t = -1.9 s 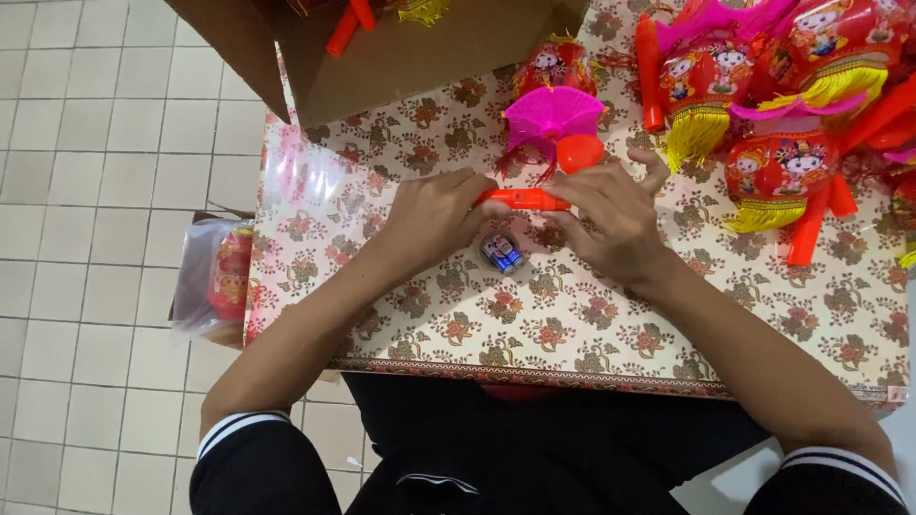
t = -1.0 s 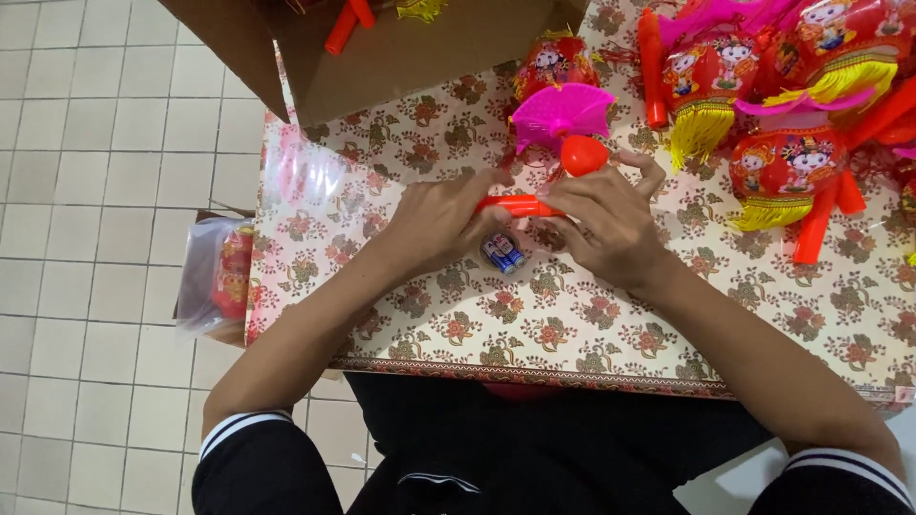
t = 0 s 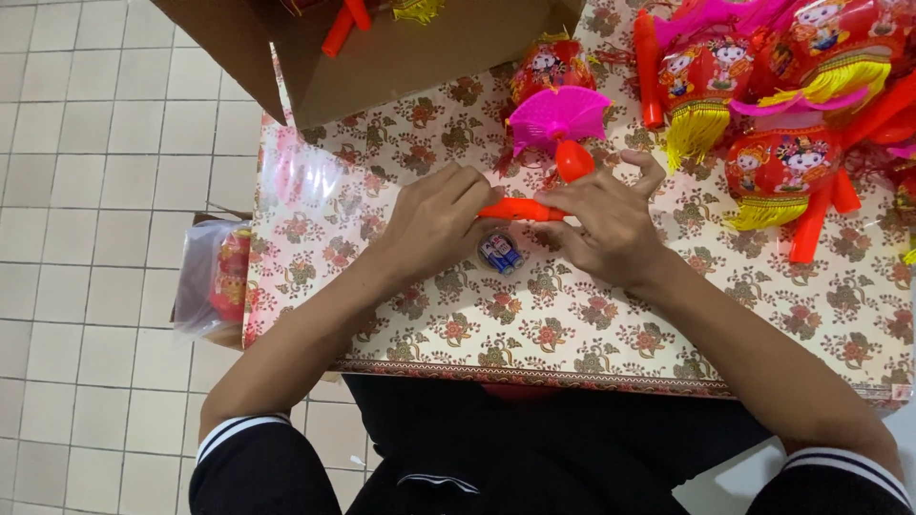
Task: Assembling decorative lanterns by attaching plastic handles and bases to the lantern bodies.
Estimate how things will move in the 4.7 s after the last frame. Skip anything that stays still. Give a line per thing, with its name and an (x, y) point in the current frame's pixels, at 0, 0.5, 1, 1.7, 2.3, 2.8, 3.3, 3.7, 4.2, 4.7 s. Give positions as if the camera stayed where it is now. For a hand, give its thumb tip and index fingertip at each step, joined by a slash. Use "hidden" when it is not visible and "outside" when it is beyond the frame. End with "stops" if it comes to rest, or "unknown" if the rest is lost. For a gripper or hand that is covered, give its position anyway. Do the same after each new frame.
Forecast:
red lantern with pink roof and handle: (554, 86) (553, 86) (555, 86) (552, 116) (571, 120) (571, 130) (556, 139) (552, 135) (545, 152) (549, 158)
left hand: (509, 220)/(489, 204) (510, 226)/(515, 193) (514, 230)/(499, 210) (487, 195)/(473, 208) (463, 156)/(454, 195) (457, 185)/(482, 153) (497, 190)/(488, 171) (493, 193)/(500, 178) (491, 179)/(488, 174) (485, 178)/(487, 181)
right hand: (539, 220)/(538, 203) (535, 213)/(532, 203) (534, 222)/(537, 210) (533, 197)/(562, 138) (573, 171)/(564, 147) (581, 169)/(563, 156) (557, 189)/(543, 168) (556, 187)/(543, 160) (558, 192)/(577, 130) (551, 200)/(560, 150)

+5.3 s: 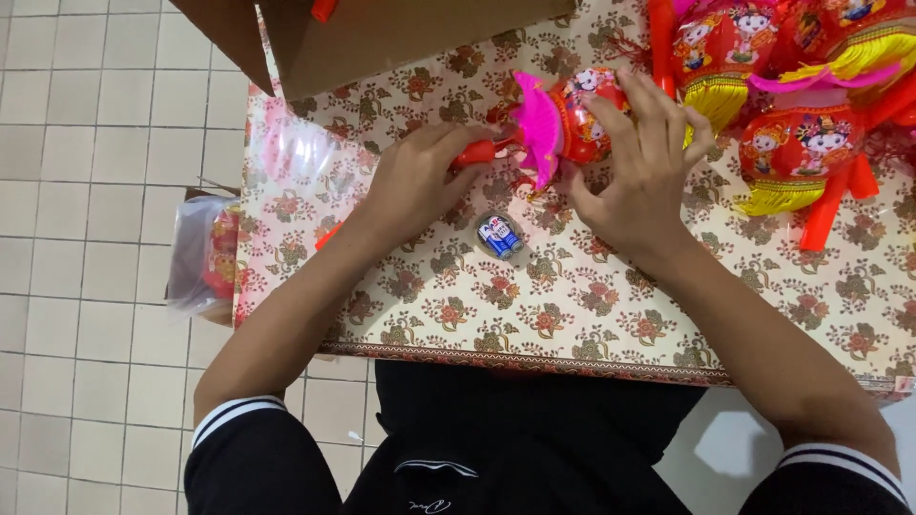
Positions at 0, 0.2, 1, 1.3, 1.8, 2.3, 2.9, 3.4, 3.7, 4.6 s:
red lantern with pink roof and handle: (584, 117) (584, 121) (581, 135) (578, 119) (542, 156) (553, 131) (512, 126) (503, 122) (480, 102) (494, 116)
left hand: (486, 166)/(494, 135) (499, 179)/(505, 137) (516, 200)/(515, 175) (483, 150)/(489, 116) (463, 139)/(474, 118) (479, 151)/(489, 147) (496, 172)/(492, 115) (471, 153)/(471, 92) (433, 131)/(442, 84) (470, 163)/(461, 101)
right hand: (573, 162)/(590, 94) (580, 157)/(601, 89) (534, 184)/(547, 186) (625, 147)/(636, 104) (545, 200)/(563, 110) (568, 174)/(604, 92) (548, 193)/(591, 152) (550, 194)/(557, 190) (537, 214)/(532, 208) (540, 211)/(545, 207)

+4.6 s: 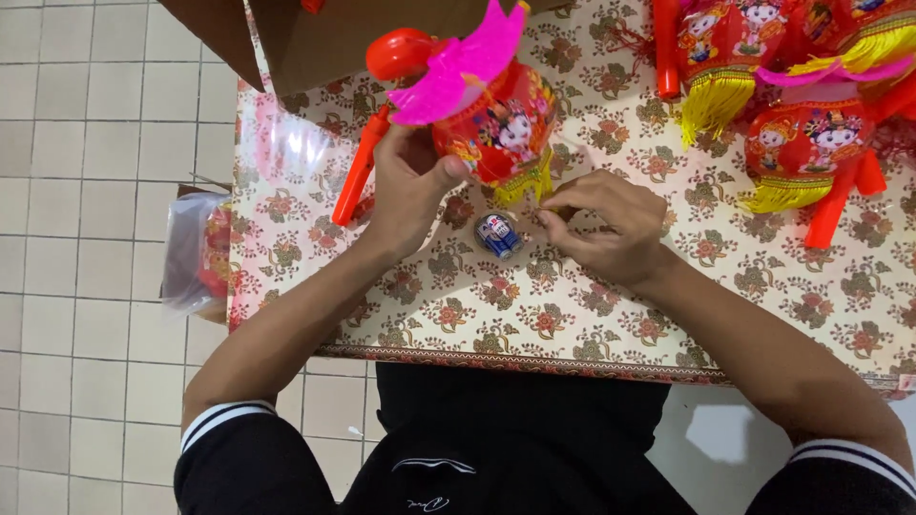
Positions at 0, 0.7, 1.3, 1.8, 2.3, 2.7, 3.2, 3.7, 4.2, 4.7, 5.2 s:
red lantern with pink roof and handle: (491, 117) (513, 144) (518, 158) (493, 132) (484, 122) (489, 123) (498, 137) (501, 148) (473, 119) (532, 197) (497, 159)
left hand: (466, 167)/(456, 102) (500, 212)/(471, 129) (503, 234)/(479, 157) (477, 199)/(437, 126) (468, 194)/(436, 122) (466, 190)/(439, 121) (486, 201)/(463, 118) (469, 200)/(458, 112) (432, 180)/(427, 98) (499, 262)/(499, 146) (465, 227)/(461, 130)
right hand: (539, 213)/(545, 210) (532, 228)/(558, 231) (517, 234)/(544, 183) (534, 237)/(557, 234) (545, 231)/(562, 229) (547, 229)/(562, 228) (541, 211)/(561, 194) (550, 212)/(560, 208) (555, 225)/(546, 217) (538, 239)/(555, 227) (532, 241)/(550, 222)

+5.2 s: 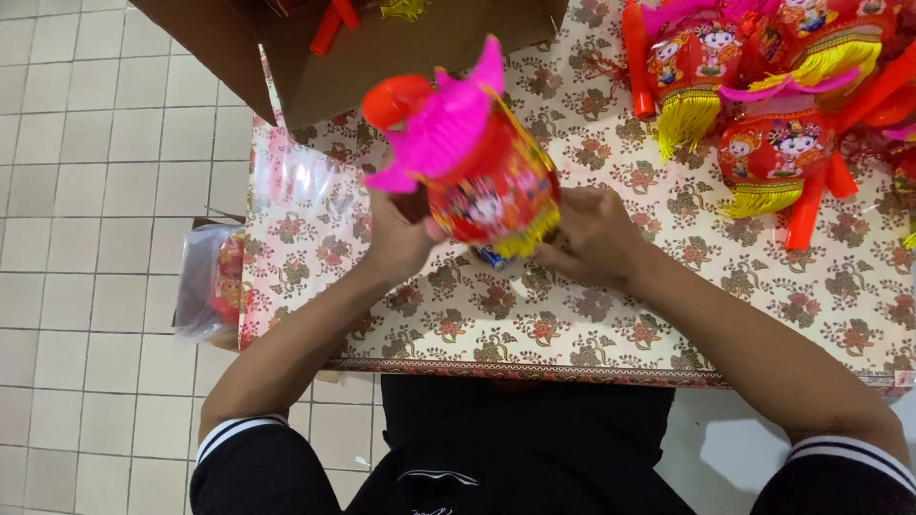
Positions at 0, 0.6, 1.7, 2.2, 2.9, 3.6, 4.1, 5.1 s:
red lantern with pink roof and handle: (487, 175) (462, 156) (465, 271) (455, 195) (457, 181) (623, 111) (913, 165) (880, 170)
left hand: (458, 234)/(452, 149) (404, 208)/(417, 113) (412, 198)/(452, 153) (388, 180)/(417, 144) (393, 169)/(421, 129) (591, 128)/(596, 83) (878, 178)/(852, 141) (850, 212)/(844, 177)
right hand: (523, 249)/(540, 232) (526, 243)/(540, 241) (517, 228)/(494, 195) (597, 163)/(553, 142) (629, 152)/(565, 178) (721, 129)/(804, 51) outside (902, 206)/outside

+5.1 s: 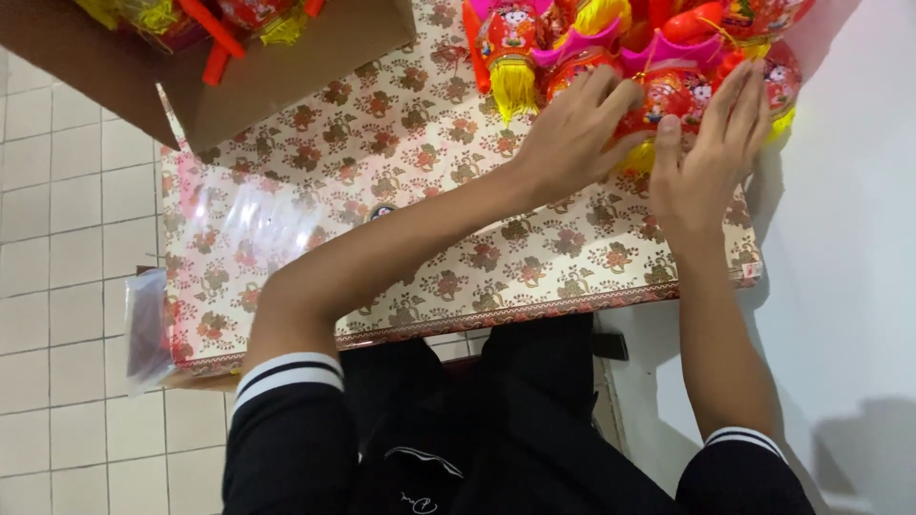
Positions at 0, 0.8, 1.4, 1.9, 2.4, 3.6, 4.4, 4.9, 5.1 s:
red lantern with pink roof and handle: (673, 97) (657, 117) stops
cardboard box: (215, 64) (215, 64) (253, 52) (261, 53) (253, 50) (258, 44) (253, 18) (237, 38) (243, 39)
left hand: (649, 132)/(635, 104) (316, 108)/(316, 108) (125, 89)/(169, 101) (124, 89)/(162, 113) (126, 100)/(148, 140) (121, 118)/(146, 151) (118, 116)/(139, 138) (114, 112)/(148, 143) (124, 113)/(146, 152)
right hand: (674, 117)/(744, 64) (386, 77)/(373, 58) (412, 1)/(409, 5) (450, 18)/(431, 16) outside/(428, 2) outside/(437, 11) outside outside outside

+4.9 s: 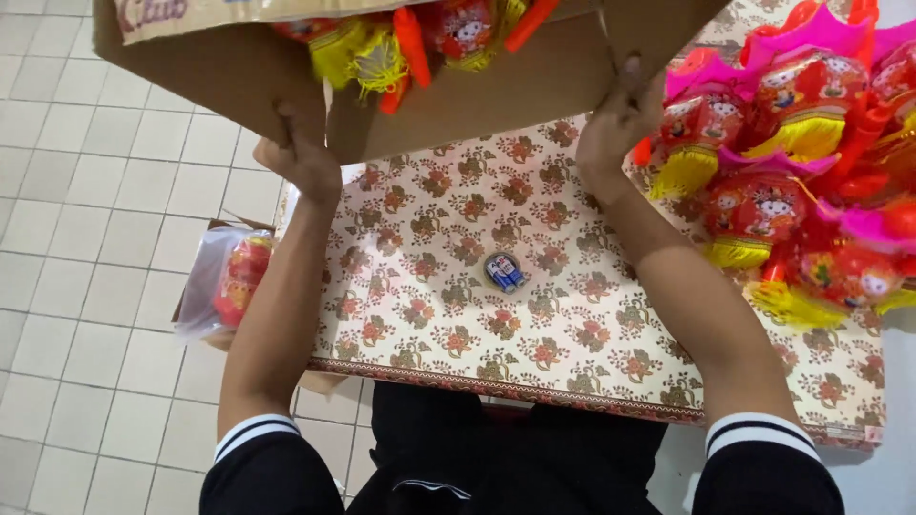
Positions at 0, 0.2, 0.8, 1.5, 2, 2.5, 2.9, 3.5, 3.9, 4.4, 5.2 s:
cardboard box: (437, 74) (441, 76) (454, 81) (451, 95) stops
red lantern with pink roof and handle: (464, 31) (464, 31) (464, 31) (464, 31) (436, 72) (373, 122) (396, 154) (425, 134) (479, 183) (479, 177) (475, 193)
red lantern with pink roof and yellow tassels: (318, 31) (318, 31) (318, 31) (318, 31) (343, 42) (380, 45) (373, 64) (404, 62) (410, 68) (368, 110) (368, 110)
left hand: (281, 104)/(297, 136) (289, 106)/(294, 147) (301, 94)/(312, 130) (336, 115)/(286, 112) (396, 90)/(304, 39) (358, 98)/(339, 65) (410, 125)/(366, 103) (439, 122)/(414, 74) (432, 121)/(423, 85) (502, 210)/(465, 136) (487, 229)/(493, 160)
right hand: (636, 64)/(641, 40) (632, 66)/(644, 41) (616, 66)/(625, 33) (575, 109)/(589, 100) (427, 92)/(446, 22) (433, 88)/(431, 74) (456, 126)/(459, 103) (519, 115)/(524, 85) (598, 123)/(606, 84) (635, 142)/(638, 103) (594, 236)/(579, 179)

